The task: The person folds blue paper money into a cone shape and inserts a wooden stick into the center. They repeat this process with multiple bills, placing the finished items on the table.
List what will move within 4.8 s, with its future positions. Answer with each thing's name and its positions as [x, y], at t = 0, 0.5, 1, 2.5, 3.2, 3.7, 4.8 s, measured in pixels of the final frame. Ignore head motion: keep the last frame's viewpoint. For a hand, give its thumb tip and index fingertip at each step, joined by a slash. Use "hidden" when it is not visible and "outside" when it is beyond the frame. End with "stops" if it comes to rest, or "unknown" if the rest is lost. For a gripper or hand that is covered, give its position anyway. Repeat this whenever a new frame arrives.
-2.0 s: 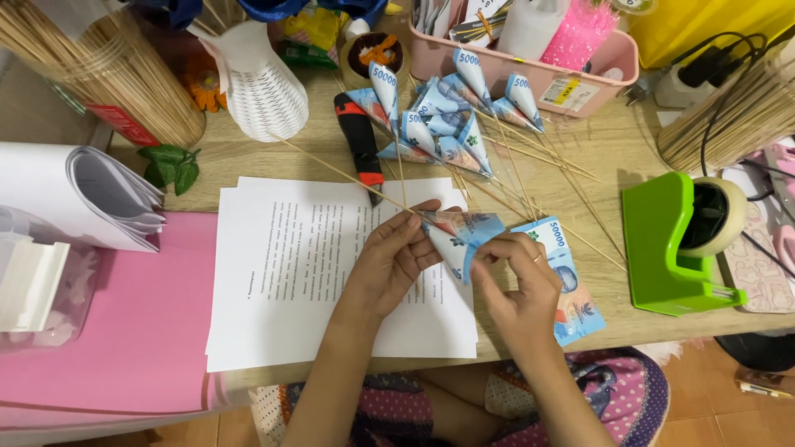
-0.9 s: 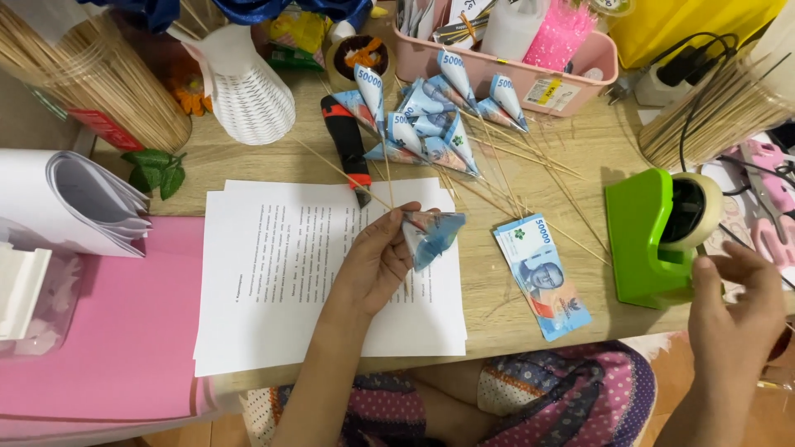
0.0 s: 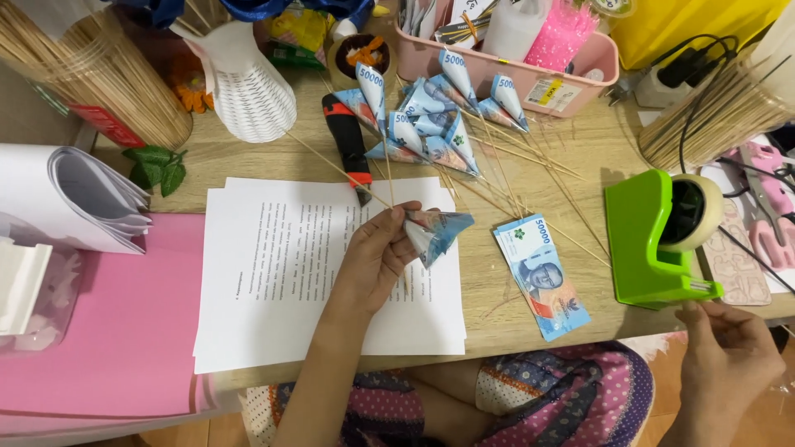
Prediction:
blue banknote cone on wooden stick: [434, 231] [443, 235] [440, 234] [440, 236] [459, 241] [459, 247] [468, 355]
left hand: [399, 212]/[419, 206] [405, 212]/[425, 207] [402, 204]/[419, 201] [400, 209]/[417, 205] [410, 215]/[432, 194] [413, 221]/[429, 206] [465, 313]/[471, 308]
right hand: [690, 300]/[704, 306] [521, 294]/[526, 292] [459, 255]/[461, 258] [456, 256]/[457, 258] [452, 252]/[453, 239] [443, 250]/[445, 230] [662, 327]/[661, 310]

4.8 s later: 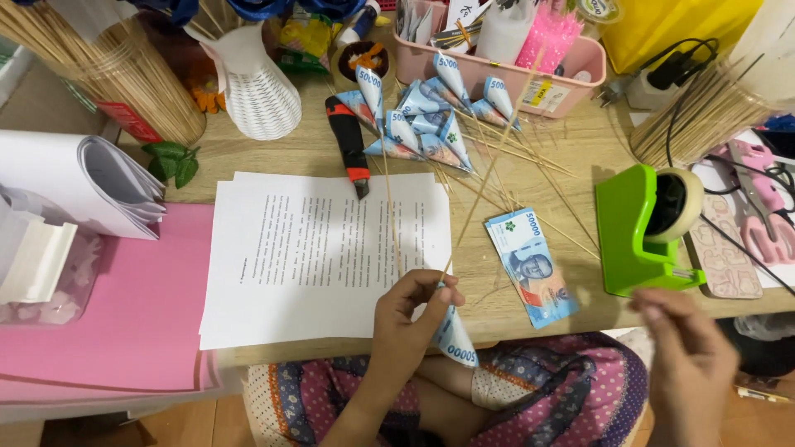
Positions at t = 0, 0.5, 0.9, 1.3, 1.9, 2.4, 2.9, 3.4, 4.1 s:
blue banknote cone on wooden stick: [451, 330] [447, 310] [445, 305] [459, 303] [476, 311] [478, 315] [468, 318] [492, 310] [472, 342]
left hand: [449, 290]/[455, 286] [457, 301]/[462, 293] [457, 295]/[458, 285] [468, 297]/[466, 292] [488, 310]/[483, 299] [489, 313]/[485, 302] [490, 323]/[479, 303] [485, 313]/[483, 311] [498, 350]/[488, 334]
right hand: [644, 312]/[642, 295] [672, 236]/[710, 219] [720, 281]/[737, 276] [665, 287]/[674, 290] [550, 329]/[549, 330] [489, 307]/[497, 319] [494, 314]/[496, 316] [496, 316]/[506, 318] [507, 341]/[499, 323]

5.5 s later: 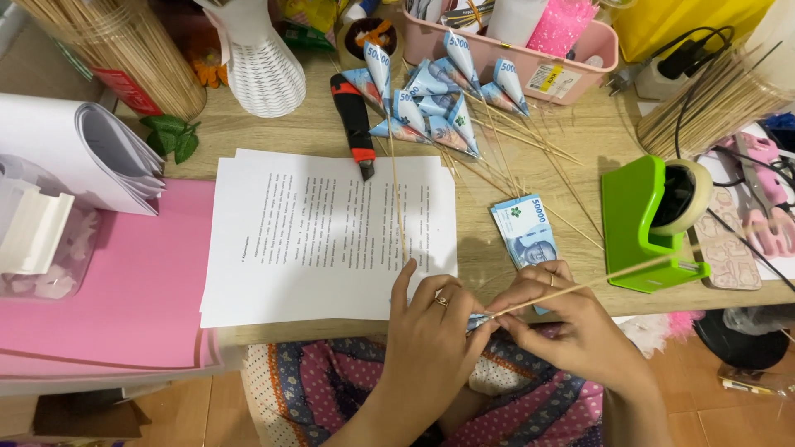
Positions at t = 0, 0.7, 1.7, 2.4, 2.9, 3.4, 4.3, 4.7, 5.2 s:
blue banknote cone on wooden stick: [477, 322] [478, 320] [476, 316] [478, 309] [478, 302] [465, 294] [464, 295] [465, 293] [485, 302]
left hand: [496, 324]/[472, 311] [499, 333]/[487, 306] [482, 313]/[472, 321] [497, 312]/[473, 302] [484, 298]/[471, 308] [482, 295]/[479, 312] [492, 292]/[484, 313] [492, 294]/[485, 315] [511, 291]/[489, 291]
right hand: [499, 322]/[488, 313] [496, 323]/[487, 316] [508, 322]/[503, 310] [493, 322]/[490, 309] [503, 299]/[492, 285] [506, 301]/[497, 281] [521, 294]/[508, 286] [513, 299]/[504, 299] [503, 304]/[501, 296]

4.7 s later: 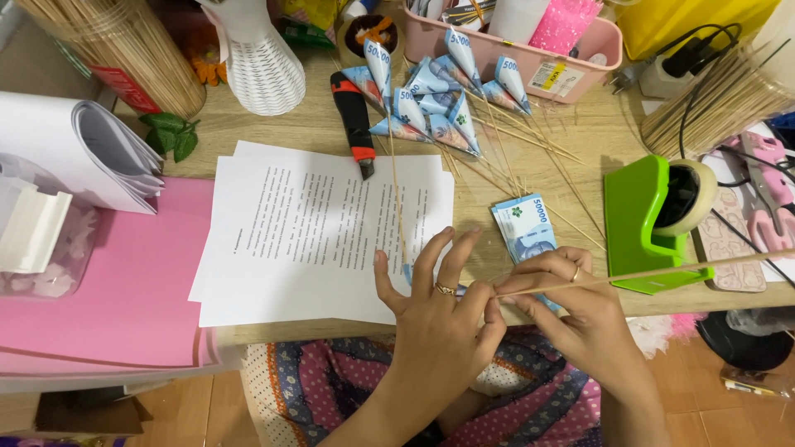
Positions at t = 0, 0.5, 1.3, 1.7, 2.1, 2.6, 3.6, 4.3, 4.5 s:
blue banknote cone on wooden stick: [462, 292] [481, 301] [463, 290] [501, 306] [491, 373] [495, 362] [506, 352] [503, 363] [478, 349]
left hand: [490, 293]/[483, 315] [509, 290]/[486, 291] [494, 296]/[489, 316] [492, 310]/[501, 320] [519, 323]/[513, 310] [515, 318]/[526, 334] [516, 325]/[510, 323] [514, 324]/[511, 338] [456, 283]/[470, 250]
right hand: [511, 299]/[502, 298] [501, 304]/[499, 295] [512, 298]/[502, 295] [507, 305]/[505, 303] [493, 315]/[489, 292] [494, 288]/[498, 296] [504, 270]/[519, 284] [541, 240]/[518, 223] [563, 229]/[549, 221]

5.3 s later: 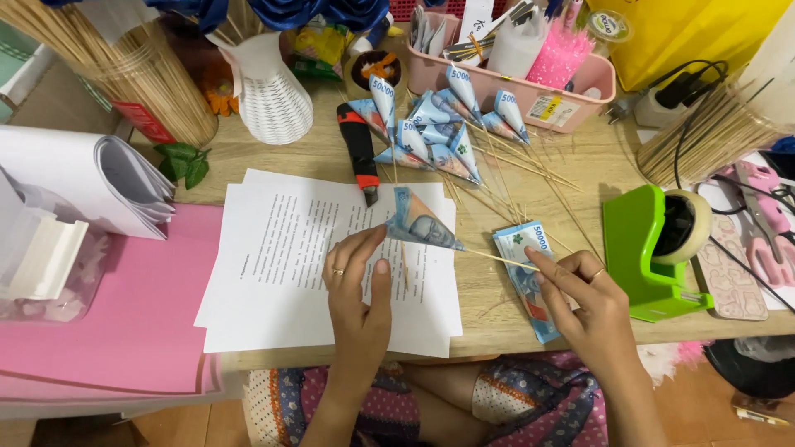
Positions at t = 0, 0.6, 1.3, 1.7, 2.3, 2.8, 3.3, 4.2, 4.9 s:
blue banknote cone on wooden stick: [420, 225] [420, 246] [467, 190] [443, 109] [429, 102] stops
blue 50000 banknote: [529, 276] [529, 276] [529, 276] [529, 276] [529, 276] [503, 199] [557, 149] [579, 255] [579, 255]
blue 50000 banknote: hidden hidden hidden hidden hidden [477, 182] [539, 130] [555, 223] [555, 223]
clear plastic sleeve: hidden hidden hidden hidden hidden hidden hidden [479, 258] [468, 234]
left hand: [380, 263]/[386, 230] [399, 260]/[404, 252] [391, 250]/[385, 216] [370, 249]/[369, 223] [363, 255]/[368, 229] [324, 225]/[339, 201] [409, 179]/[429, 161] [478, 279]/[478, 247] [468, 216]/[476, 220]
right hand: [540, 281]/[534, 248] [540, 291]/[529, 261] [566, 265]/[560, 241] [537, 172]/[529, 158] [534, 259]/[530, 234] [519, 248]/[504, 230] [483, 174]/[481, 161] [488, 293]/[476, 287] [527, 312]/[507, 279]

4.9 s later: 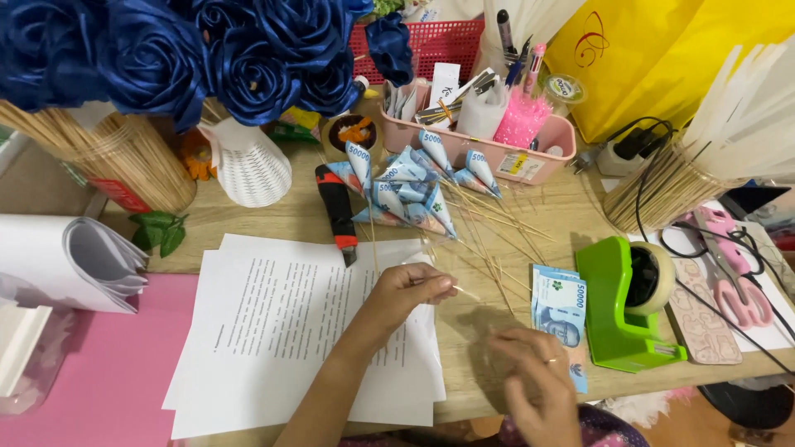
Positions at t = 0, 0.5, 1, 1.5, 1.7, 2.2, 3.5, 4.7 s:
blue 50000 banknote: [562, 323] [555, 319] [561, 310] [593, 326] [564, 306] [547, 312] [492, 332] [466, 334]
clear plastic sleeve: [450, 298] [449, 320] [449, 303] [438, 335] [435, 343] [419, 360] [412, 371] [408, 369]
left hand: [449, 281]/[457, 282] [453, 287]/[467, 291] [440, 275]/[448, 270] [463, 322]/[461, 325] [463, 330]/[464, 332] [464, 343]/[475, 341] [465, 345]/[424, 335] [465, 336]/[451, 341]
right hand: [514, 376]/[492, 342] [560, 388]/[547, 354] [605, 354]/[603, 343] [666, 331]/[686, 322] [633, 311]/[642, 299] [605, 305]/[607, 287] [547, 331]/[539, 319] [507, 331]/[505, 332]

